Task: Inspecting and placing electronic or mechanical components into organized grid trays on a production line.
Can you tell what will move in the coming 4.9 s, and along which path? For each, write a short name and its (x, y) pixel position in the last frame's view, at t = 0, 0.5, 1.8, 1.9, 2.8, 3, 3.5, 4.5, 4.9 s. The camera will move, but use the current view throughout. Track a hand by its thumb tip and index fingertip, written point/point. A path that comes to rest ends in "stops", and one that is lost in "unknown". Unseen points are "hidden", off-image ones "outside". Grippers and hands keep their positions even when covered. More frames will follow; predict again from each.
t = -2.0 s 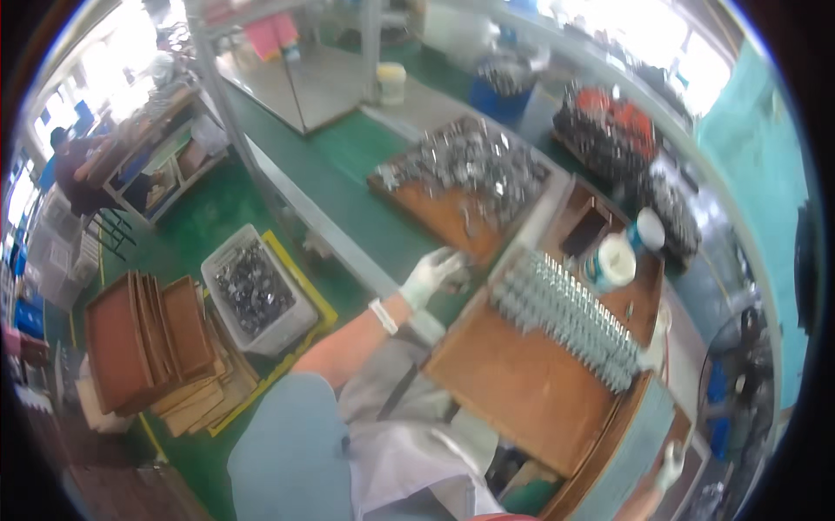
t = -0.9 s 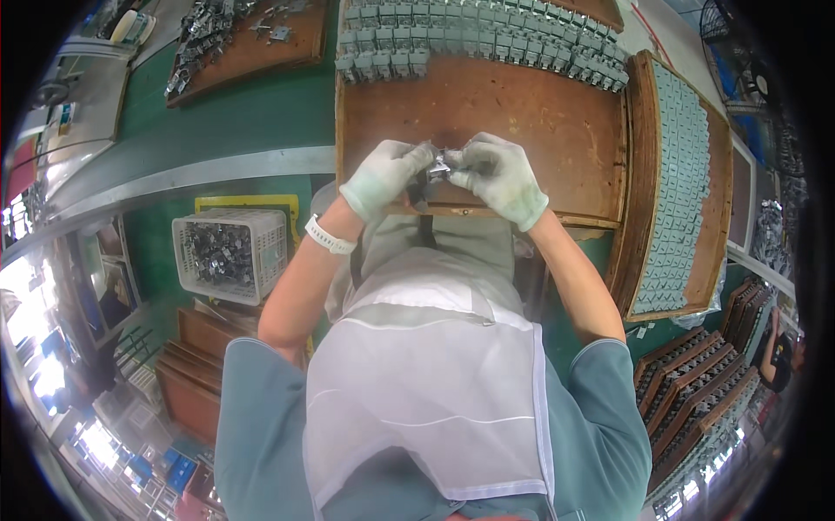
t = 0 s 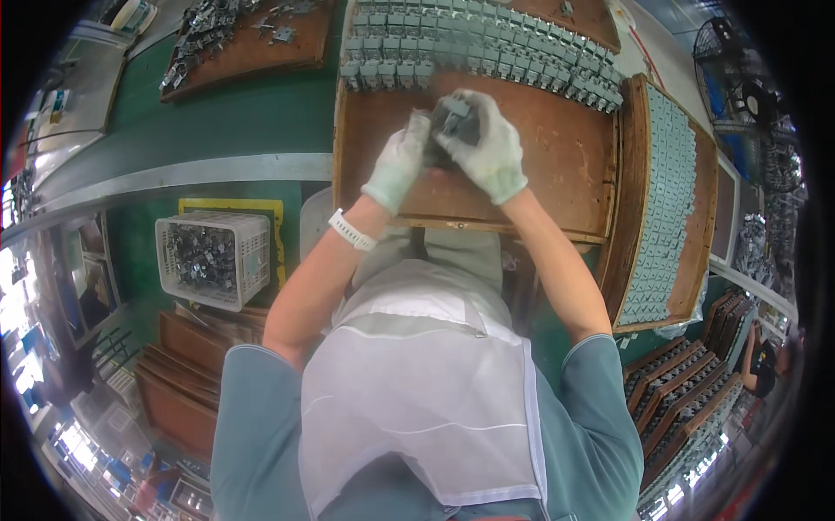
grey switch component: (453, 112) (447, 76) stops
grey switch component: hidden hidden (593, 140) (558, 137) (465, 151) (463, 156) (476, 170) (466, 81) (473, 83)
shiny metal bracket: hidden hidden (393, 125) (403, 132) (444, 157) (444, 161) (457, 172) (472, 96) hidden
dark metal piece: (433, 154) (299, 37) (403, 111) (412, 115) (438, 175) (437, 179) (451, 191) (425, 130) hidden
left hand: (420, 119)/(437, 136) (309, 38)/(302, 28) (360, 127)/(383, 92) (378, 136)/(400, 103) (431, 140)/(442, 148) (436, 141)/(443, 151) (447, 150)/(454, 157) (417, 133)/(428, 121) (310, 11)/outside
right hand: (443, 133)/(465, 92) (481, 108)/(486, 63) (621, 150)/(622, 133) (580, 147)/(577, 124) (464, 169)/(466, 150) (465, 176)/(467, 157) (466, 188)/(487, 150) (459, 99)/(470, 65) (471, 100)/(472, 62)

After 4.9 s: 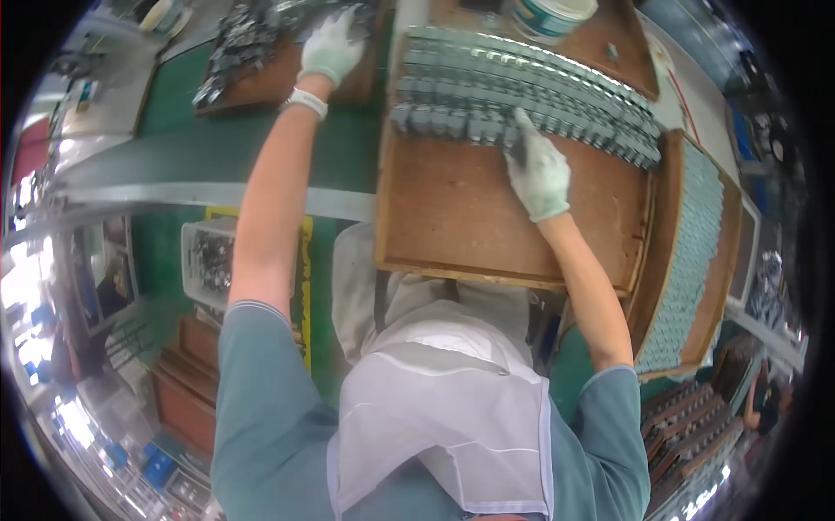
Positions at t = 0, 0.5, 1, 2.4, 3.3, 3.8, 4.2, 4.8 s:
grey switch component: hidden hidden hidden (516, 203) (518, 206) (521, 215) (507, 229) (511, 215)
shiny metal bracket: hidden hidden (356, 80) (488, 203) (494, 208) (497, 217) (490, 228) (496, 212)
dark metal piece: hidden hidden hidden (486, 182) (486, 243) (481, 250) (462, 251) (481, 237)
left hand: (350, 38)/(348, 17) (324, 64)/(316, 40) (356, 97)/(349, 73) (477, 194)/(488, 180) (486, 193)/(500, 212) (492, 200)/(502, 223) (491, 207)/(489, 234) (494, 196)/(503, 211)
right hand: (509, 148)/(513, 111) (677, 205)/(688, 187) (705, 241)/(710, 235) (505, 222)/(510, 195) (509, 225)/(514, 201) (513, 232)/(522, 219) (501, 246)/(512, 235) (498, 238)/(512, 193)

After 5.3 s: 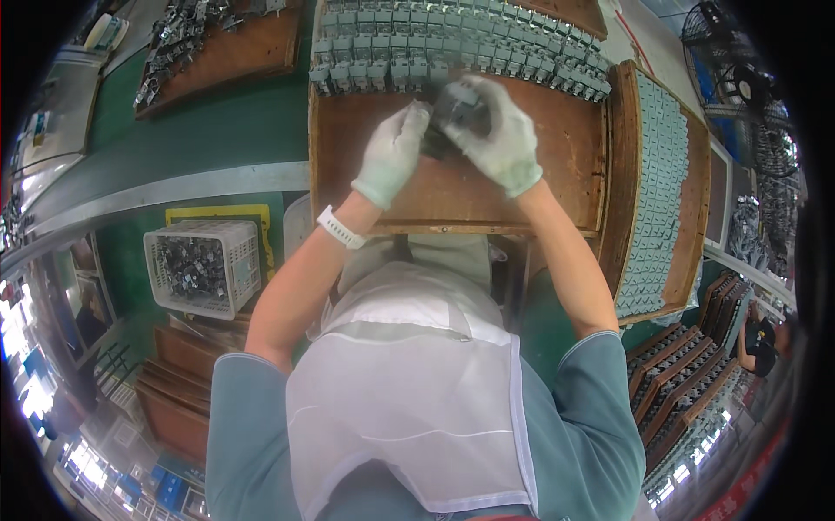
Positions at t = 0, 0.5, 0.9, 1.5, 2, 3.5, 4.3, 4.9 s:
grey switch component: (455, 102) (437, 76) (436, 79) (452, 76) stops
dark metal piece: (434, 145) (388, 46) (404, 50) hidden hidden (422, 129) (425, 133) (413, 191)
left hand: (420, 111)/(431, 119) (409, 94)/(411, 63) (405, 93)/(414, 64) (276, 10)/outside (233, 46)/(220, 27) (434, 174)/(435, 134) (432, 149)/(439, 133) (419, 137)/(435, 162)
right hand: (452, 122)/(468, 77) (449, 99)/(444, 54) (446, 91)/(439, 57) (504, 140)/(514, 110) (691, 181)/(697, 175) (451, 160)/(446, 130) (453, 166)/(453, 141) (453, 173)/(459, 161)

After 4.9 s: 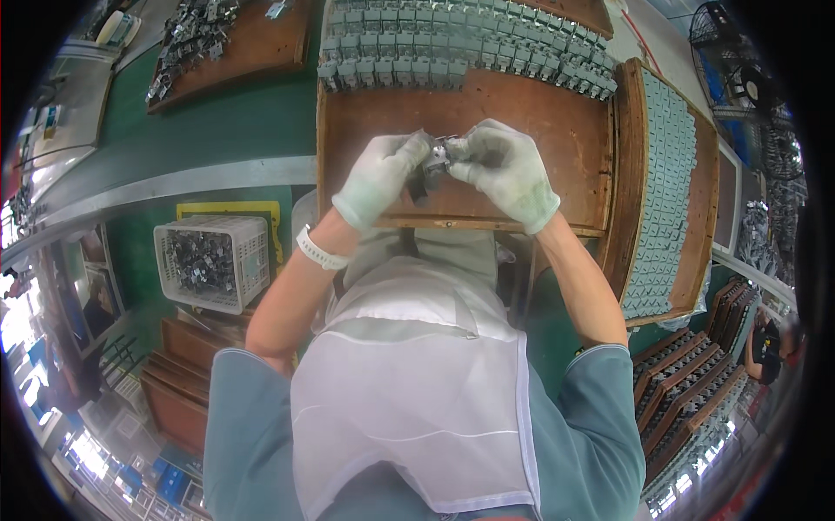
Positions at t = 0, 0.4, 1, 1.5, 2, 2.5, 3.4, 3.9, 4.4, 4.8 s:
grey switch component: (457, 150) (455, 157) (475, 109) (470, 76) stops
grey switch component: hidden hidden hidden hidden hidden hidden (470, 130) (448, 141) (450, 155) (461, 166)
shiny metal bracket: (437, 155) (438, 157) (470, 124) hidden hidden hidden hidden hidden hidden hidden
shiny metal bracket: hidden hidden hidden hidden hidden (248, 55) (403, 123) (425, 149) (430, 155) (446, 167)
dark metal piece: (417, 186) (410, 182) (454, 150) (410, 125) hidden hidden (417, 141) (424, 183) (407, 184) (432, 195)
left hand: (424, 133)/(440, 158) (432, 135)/(439, 165) (446, 112)/(458, 119) (397, 134)/(414, 119) (274, 21)/(268, 12) (235, 69)/(241, 51) (397, 121)/(413, 115) (413, 135)/(432, 154) (423, 137)/(428, 162) (442, 148)/(451, 168)
right hand: (457, 169)/(463, 157) (448, 170)/(461, 132) (457, 136)/(485, 92) (476, 97)/(474, 57) (561, 136)/(560, 100) (685, 158)/(681, 160) (486, 147)/(481, 115) (447, 160)/(444, 138) (444, 174)/(449, 148) (449, 186)/(457, 144)

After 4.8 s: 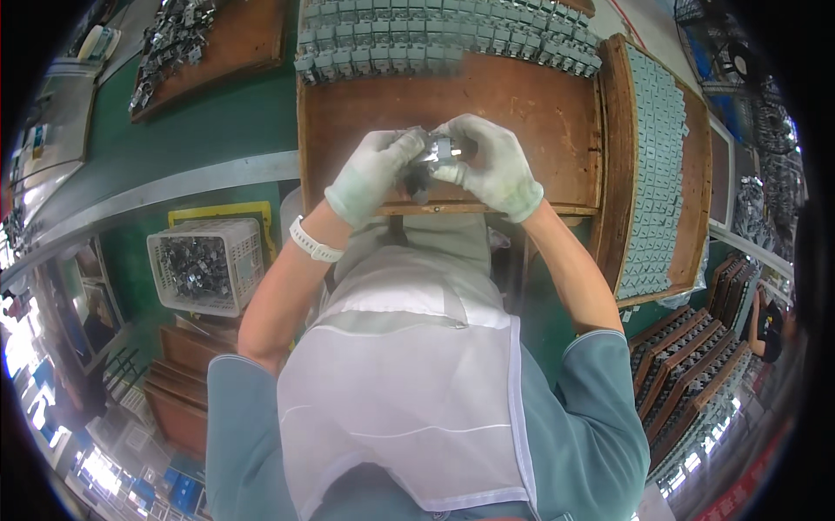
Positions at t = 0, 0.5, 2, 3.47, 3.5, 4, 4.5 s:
grey switch component: (442, 148) (485, 64) (470, 62) stops
grey switch component: hidden hidden hidden (425, 123) (426, 122) (426, 122) (425, 141)
shiny metal bracket: (428, 151) (490, 78) hidden hidden hidden hidden hidden
shiny metal bracket: hidden hidden (226, 51) (402, 127) (402, 127) (400, 135) (407, 150)
dark metal piece: (416, 181) (424, 115) hidden (408, 149) (409, 151) (407, 171) (389, 178)
left hand: (422, 132)/(434, 153) (414, 99)/(425, 100) (218, 67)/(213, 51) (387, 120)/(395, 110) (388, 121)/(399, 112) (384, 120)/(414, 137) (399, 128)/(411, 152)
right hand: (432, 170)/(438, 127) (481, 84)/(489, 45) (669, 112)/(673, 113) (422, 137)/(416, 115) (424, 137)/(417, 113) (426, 144)/(420, 115) (428, 165)/(425, 140)

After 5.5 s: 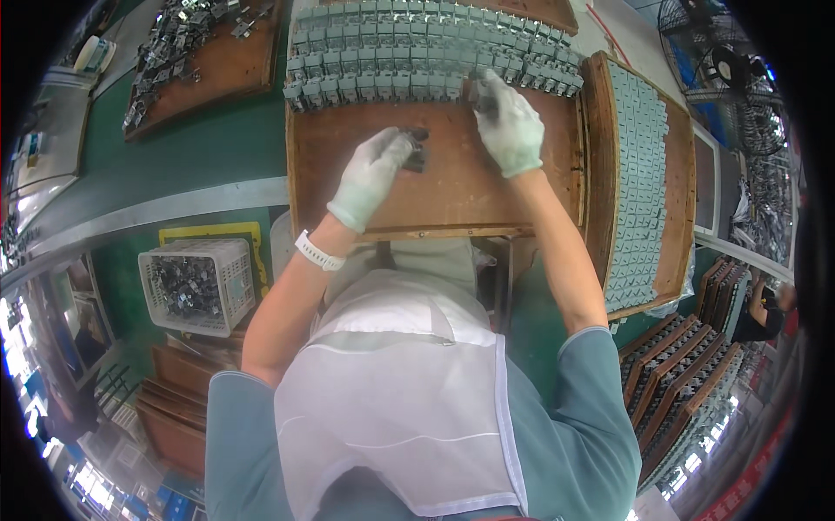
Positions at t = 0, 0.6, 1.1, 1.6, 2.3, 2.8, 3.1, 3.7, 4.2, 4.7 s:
grey switch component: hidden hidden hidden hidden (412, 146) (415, 171) (422, 174) (457, 138) (479, 95) (481, 88)
shiny metal bracket: hidden hidden hidden (255, 72) (378, 155) (400, 179) (405, 174) (454, 155) hidden hidden
dark metal piece: (414, 148) hidden hidden hidden (387, 183) (385, 206) (384, 202) (385, 168) (387, 136) hidden
left hand: (410, 139)/(422, 137) (232, 35)/(220, 20) (232, 60)/(227, 45) (268, 74)/(271, 62) (361, 143)/(398, 153) (387, 152)/(403, 175) (397, 155)/(408, 177) (427, 134)/(443, 149) (369, 133)/(382, 123) (245, 34)/(251, 12)
right hand: (479, 106)/(486, 71) (526, 124)/(538, 83) (673, 146)/(674, 142) (475, 49)/(470, 42) (426, 157)/(417, 124) (424, 187)/(423, 170) (424, 187)/(427, 153) (434, 168)/(458, 121) (482, 109)/(479, 75) (551, 131)/(555, 95)

